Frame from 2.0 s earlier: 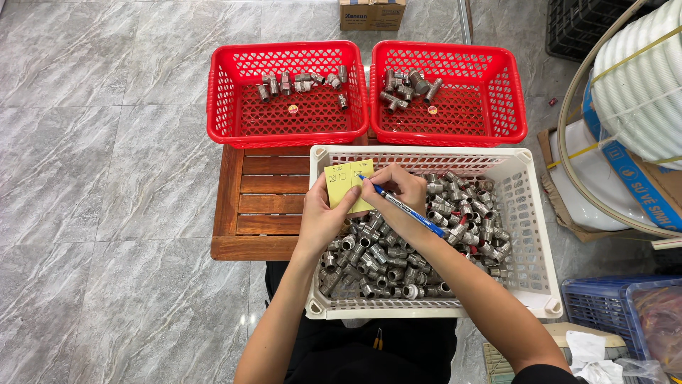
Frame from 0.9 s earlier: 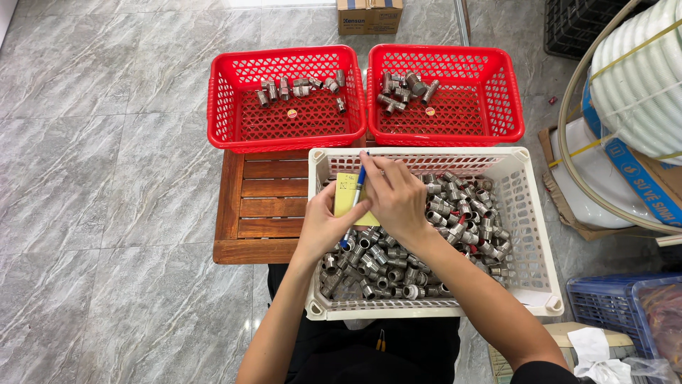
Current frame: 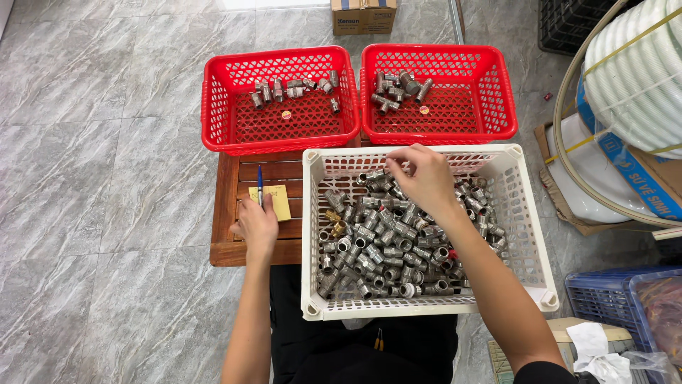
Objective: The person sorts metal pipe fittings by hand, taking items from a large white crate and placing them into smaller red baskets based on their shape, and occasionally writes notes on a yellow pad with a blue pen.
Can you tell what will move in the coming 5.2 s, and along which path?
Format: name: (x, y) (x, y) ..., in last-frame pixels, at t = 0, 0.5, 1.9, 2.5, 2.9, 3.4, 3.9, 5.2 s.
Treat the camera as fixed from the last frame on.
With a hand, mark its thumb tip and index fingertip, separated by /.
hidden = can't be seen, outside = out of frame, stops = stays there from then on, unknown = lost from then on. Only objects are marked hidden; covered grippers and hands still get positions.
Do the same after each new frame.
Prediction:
brass pipe fitting: (338, 229) (338, 229) (350, 167) (356, 170) (347, 171) (350, 169) (351, 177) (335, 105)
left hand: (266, 194)/(250, 198) (272, 195)/(248, 195) (352, 183)/(344, 155) (346, 173)/(362, 162) (355, 183)/(343, 153) (350, 179)/(344, 155) (357, 187)/(346, 164) (334, 113)/(332, 104)
right hand: (389, 163)/(389, 159) (371, 179)/(369, 176) (356, 178)/(357, 154) (356, 177)/(357, 161) (353, 181)/(351, 172) (356, 180)/(355, 162) (353, 182)/(344, 164) (376, 161)/(379, 149)

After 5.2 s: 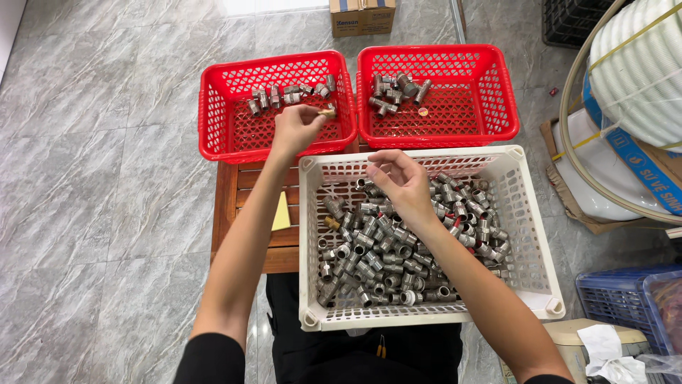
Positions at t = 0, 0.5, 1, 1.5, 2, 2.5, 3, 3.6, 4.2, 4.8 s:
yellow notepad: (280, 214) (280, 214) (280, 214) (270, 211) (246, 203) (325, 201) (347, 206) (342, 192) stops
blue pen: (258, 214) (258, 214) (258, 214) (260, 207) (234, 195) (311, 190) (364, 179) (379, 210) (373, 222) (374, 222)
brass pipe fitting: (327, 112) (312, 102) stops
left hand: (327, 119)/(324, 111) (297, 95)/(296, 93) (268, 214)/(233, 214) (278, 224)/(256, 219) (253, 202)/(242, 207) (330, 204)/(322, 190) (355, 222)/(344, 196) (348, 196)/(345, 184) stops
right hand: (367, 169)/(370, 157) (371, 167)/(370, 161) (357, 174)/(354, 175) (355, 178)/(353, 177) (346, 184)/(345, 185) (356, 174)/(339, 164) (381, 158)/(383, 155) (349, 192)/(355, 184) (346, 198)/(355, 200) (346, 197)/(354, 200)

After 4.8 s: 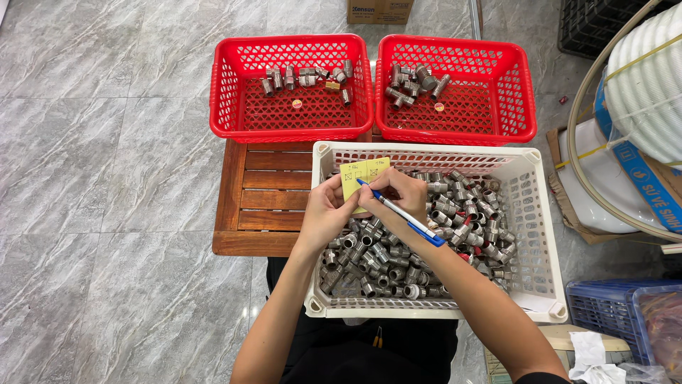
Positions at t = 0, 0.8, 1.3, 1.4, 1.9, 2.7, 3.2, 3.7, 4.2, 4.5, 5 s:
yellow notepad: (363, 180) (362, 183) (361, 195) (357, 196) (260, 194) (284, 193) stops
blue pen: (401, 212) (407, 206) (370, 192) (364, 189) (249, 187) (281, 185) (281, 192) stops
brass pipe fitting: (341, 211) (341, 211) (341, 211) (341, 211) (341, 211) (341, 211) (345, 198) (349, 184) (376, 170) (366, 172) (360, 175)
left hand: (368, 188)/(368, 174) (371, 190)/(367, 174) (380, 209)/(370, 173) (366, 204)/(362, 178) (256, 188)/(245, 175) (279, 189)/(270, 180) (339, 203)/(342, 194) (345, 187)/(344, 171) (370, 172)/(374, 155) (354, 170)/(362, 154) (355, 171)/(373, 163)
right hand: (366, 186)/(374, 190) (372, 179)/(379, 183) (382, 167)/(372, 147) (375, 170)/(362, 149) (370, 170)/(365, 158) (343, 207)/(341, 198) (341, 216)/(345, 208) (351, 197)/(346, 182) (370, 174)/(370, 158) (365, 177)/(366, 160) (360, 184)/(365, 167)

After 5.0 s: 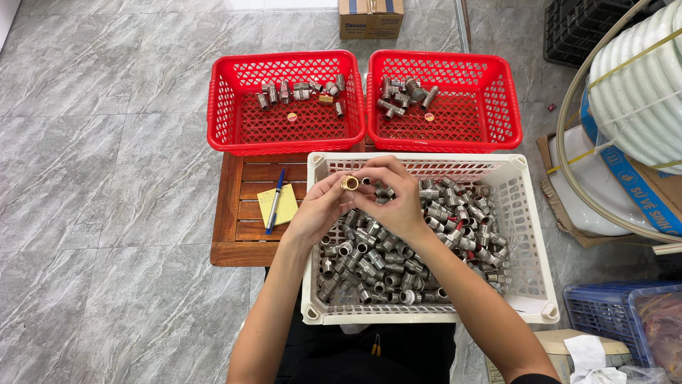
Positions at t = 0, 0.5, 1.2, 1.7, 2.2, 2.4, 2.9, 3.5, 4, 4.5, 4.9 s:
yellow notepad: (278, 206) (278, 206) (278, 206) (278, 206) (278, 206) (278, 206) (278, 206) (283, 203) (269, 207) (308, 193) (356, 212)
blue pen: (275, 202) (275, 202) (275, 202) (275, 202) (275, 202) (275, 202) (275, 202) (279, 196) (267, 195) (309, 174) (358, 194)
brass pipe fitting: (350, 182) (352, 179) (360, 179) (362, 175) (325, 109) (324, 107) (322, 101) stops
left hand: (346, 178)/(363, 171) (336, 172)/(346, 168) (346, 174)/(363, 181) (354, 184)/(356, 167) (323, 119)/(322, 102) (314, 115)/(312, 112) (286, 108)/(284, 102) (289, 205)/(257, 199) (275, 206)/(252, 209) (323, 197)/(306, 178) (363, 217)/(357, 195)
right hand: (350, 190)/(354, 174) (356, 185)/(360, 172) (372, 166)/(370, 204) (382, 160)/(367, 186) (380, 163)/(373, 165) (380, 165)/(375, 166) (377, 166)/(372, 167) (369, 174)/(363, 176) (372, 174)/(367, 176) (362, 175)/(346, 166) (370, 173)/(362, 171)

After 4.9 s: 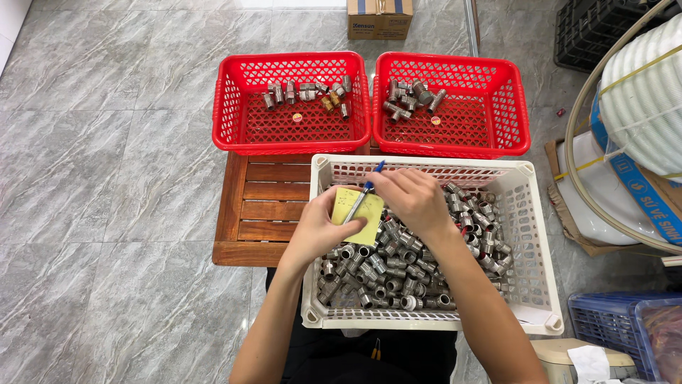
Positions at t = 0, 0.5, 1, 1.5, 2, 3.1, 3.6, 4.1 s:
yellow notepad: (358, 217) (352, 205) (349, 201) (351, 204) (352, 205) (353, 206) (354, 208) (345, 213)
blue pen: (360, 198) (415, 207) (396, 222) (397, 217) (396, 218) (397, 225) (375, 213) (333, 200)
left hand: (365, 222)/(360, 199) (355, 201)/(349, 187) (350, 203)/(350, 181) (349, 215)/(352, 179) (347, 218)/(353, 180) (347, 222)/(354, 183) (345, 215)/(342, 164) (345, 205)/(333, 166)
right hand: (373, 178)/(365, 175) (370, 186)/(374, 178) (356, 198)/(363, 198) (357, 193)/(365, 196) (355, 195)/(364, 198) (358, 202)/(366, 204) (367, 179)/(363, 168) (363, 184)/(352, 166)

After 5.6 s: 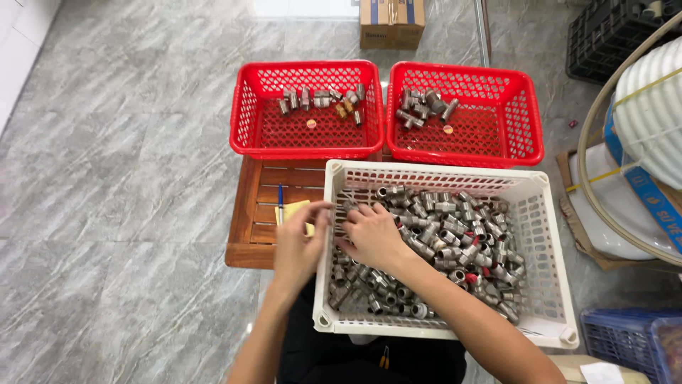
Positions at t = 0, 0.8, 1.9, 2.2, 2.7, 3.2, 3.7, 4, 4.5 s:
silver pipe fitting: hidden (364, 199) (378, 186) (377, 194) (371, 190) (373, 173) (320, 124) (327, 107) (328, 106)
left hand: (326, 213)/(335, 207) (356, 196)/(367, 182) (374, 196)/(373, 175) (375, 200)/(375, 176) (378, 200)/(360, 168) (364, 177)/(365, 161) (320, 123)/(317, 117) (324, 110)/(319, 103) (280, 168)/(272, 165)
right hand: (338, 240)/(349, 231) (369, 208)/(359, 195) (375, 201)/(385, 166) (369, 205)/(382, 167) (369, 201)/(366, 178) (380, 189)/(385, 165) (389, 184)/(390, 168) (388, 186)/(389, 171) (385, 187)/(382, 180)

